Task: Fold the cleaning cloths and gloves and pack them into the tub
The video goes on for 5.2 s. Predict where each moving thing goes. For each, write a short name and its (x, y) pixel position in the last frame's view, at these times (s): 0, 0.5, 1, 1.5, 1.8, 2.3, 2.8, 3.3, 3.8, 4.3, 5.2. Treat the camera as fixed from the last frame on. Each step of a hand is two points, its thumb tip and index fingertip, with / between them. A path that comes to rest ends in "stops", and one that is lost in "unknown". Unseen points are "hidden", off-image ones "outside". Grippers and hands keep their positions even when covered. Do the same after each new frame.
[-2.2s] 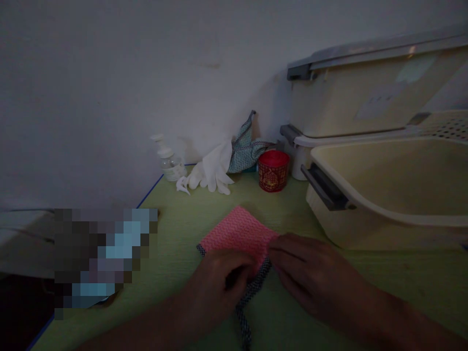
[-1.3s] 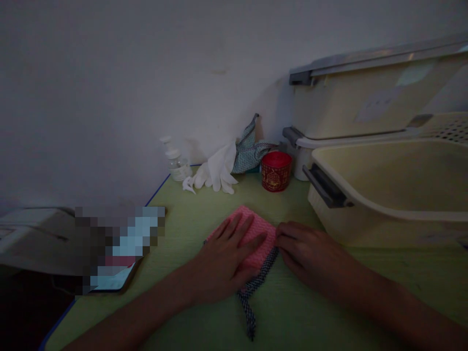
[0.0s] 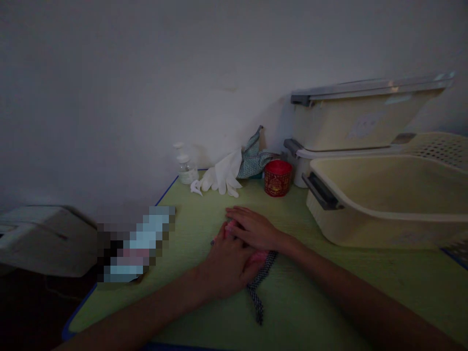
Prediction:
pink cleaning cloth with dark trim: (247, 252) (246, 246) (251, 238) stops
left hand: (263, 262)/(264, 244) (264, 254)/(261, 231) (250, 251)/(254, 258) (257, 272)/(249, 263) (252, 264)/(251, 262) (245, 249)/(249, 248) (244, 240)/(245, 242) (246, 239)/(244, 239) (243, 229)/(244, 229) (253, 262)/(249, 258) (242, 268)/(257, 275)
right hand: (226, 227)/(224, 217) (246, 236)/(240, 234) (265, 271)/(262, 270) (264, 255)/(266, 265) (265, 257)/(270, 268) (261, 276)/(263, 283) (262, 269)/(262, 274) (258, 263)/(251, 268) (258, 269)/(247, 268) (259, 272)/(248, 269) (270, 279)/(271, 288)

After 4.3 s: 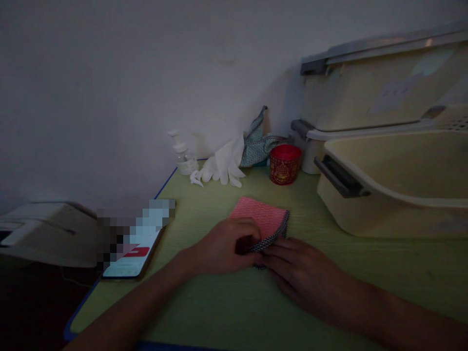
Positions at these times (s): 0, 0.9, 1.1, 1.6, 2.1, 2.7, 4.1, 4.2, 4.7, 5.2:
pink cleaning cloth with dark trim: (257, 224) (259, 227) (258, 227) (257, 228) (255, 238) (260, 241) (264, 241) (263, 241) (264, 236) (266, 232)
left hand: (261, 256)/(257, 252) (249, 262)/(266, 270) (254, 269)/(261, 278) (262, 276)/(264, 278) (270, 267)/(276, 229) (276, 271)/(259, 213) (272, 296)/(266, 272) (272, 302)/(266, 272) (257, 272)/(263, 266) (259, 246)/(256, 255)
right hand: (268, 267)/(255, 263) (281, 273)/(282, 282) (282, 276)/(283, 282) (273, 267)/(275, 270) (279, 273)/(281, 274) (265, 257)/(260, 218) (297, 274)/(290, 275) (297, 272)/(287, 274) (304, 261)/(287, 261) (296, 248)/(285, 248)

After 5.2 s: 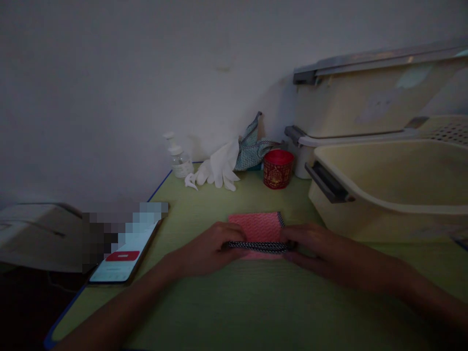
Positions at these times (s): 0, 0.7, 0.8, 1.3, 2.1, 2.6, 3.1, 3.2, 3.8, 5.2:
pink cleaning cloth with dark trim: (257, 236) (259, 236) (260, 236) (259, 236) (258, 233) (260, 234) (261, 233) (261, 233) (262, 234) (263, 220)
left hand: (250, 249)/(247, 259) (243, 221)/(239, 228) (244, 220)/(241, 227) (243, 222)/(241, 219) (239, 218)/(245, 217) (241, 220)/(251, 220) (240, 222)/(253, 215) (248, 230)/(259, 217) (262, 257)/(258, 220) (256, 226)/(255, 219)
right hand: (285, 252)/(276, 252) (277, 226)/(278, 235) (277, 225)/(275, 232) (280, 224)/(278, 232) (279, 227)/(273, 227) (277, 224)/(269, 226) (282, 223)/(265, 221) (279, 228)/(261, 221) (265, 251)/(260, 218) (278, 205)/(279, 210)

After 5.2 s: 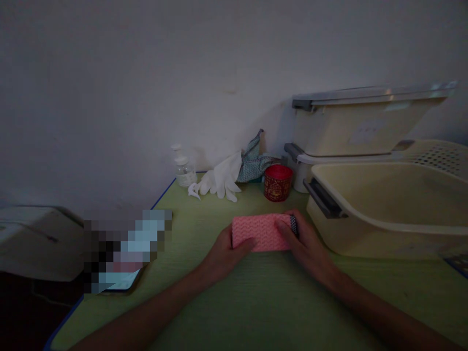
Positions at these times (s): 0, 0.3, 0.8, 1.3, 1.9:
pink cleaning cloth with dark trim: (264, 232) (263, 237) (267, 239) (265, 249) (265, 246)
left hand: (257, 238)/(255, 231) (260, 253)/(260, 236) (262, 264)/(260, 251) (250, 235)/(267, 241) (247, 221)/(265, 247)
right hand: (278, 219)/(279, 223) (281, 217)/(282, 226) (289, 215)/(290, 229) (281, 223)/(285, 235) (283, 219)/(287, 235)

